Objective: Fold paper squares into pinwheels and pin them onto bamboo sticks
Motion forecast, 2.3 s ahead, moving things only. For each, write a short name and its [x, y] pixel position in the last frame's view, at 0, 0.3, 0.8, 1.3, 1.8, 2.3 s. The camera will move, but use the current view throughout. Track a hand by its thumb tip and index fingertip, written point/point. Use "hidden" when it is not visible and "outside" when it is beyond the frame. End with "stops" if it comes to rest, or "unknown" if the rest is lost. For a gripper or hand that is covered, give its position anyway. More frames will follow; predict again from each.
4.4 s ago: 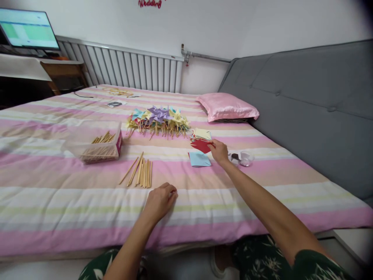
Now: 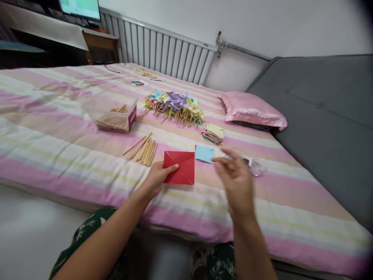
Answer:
red paper square: [179, 167] [184, 171] [187, 176] [188, 174] [189, 173] [189, 170]
left hand: [181, 166]/[181, 164] [182, 162]/[186, 169] [188, 169]/[188, 172] [190, 173]/[190, 173] [189, 172]/[188, 171] [169, 151]/[184, 163]
right hand: [209, 164]/[212, 154] [193, 171]/[190, 168] [196, 176]/[195, 171] [199, 174]/[195, 172] [203, 173]/[201, 171] [204, 176]/[201, 171]

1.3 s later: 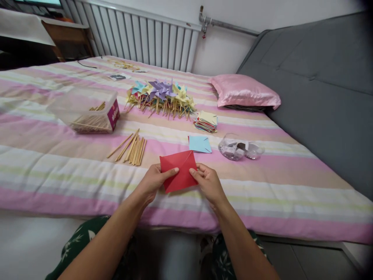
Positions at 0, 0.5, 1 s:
left hand: [180, 169]/[182, 168] [179, 168]/[180, 167] [154, 147]/[173, 159]

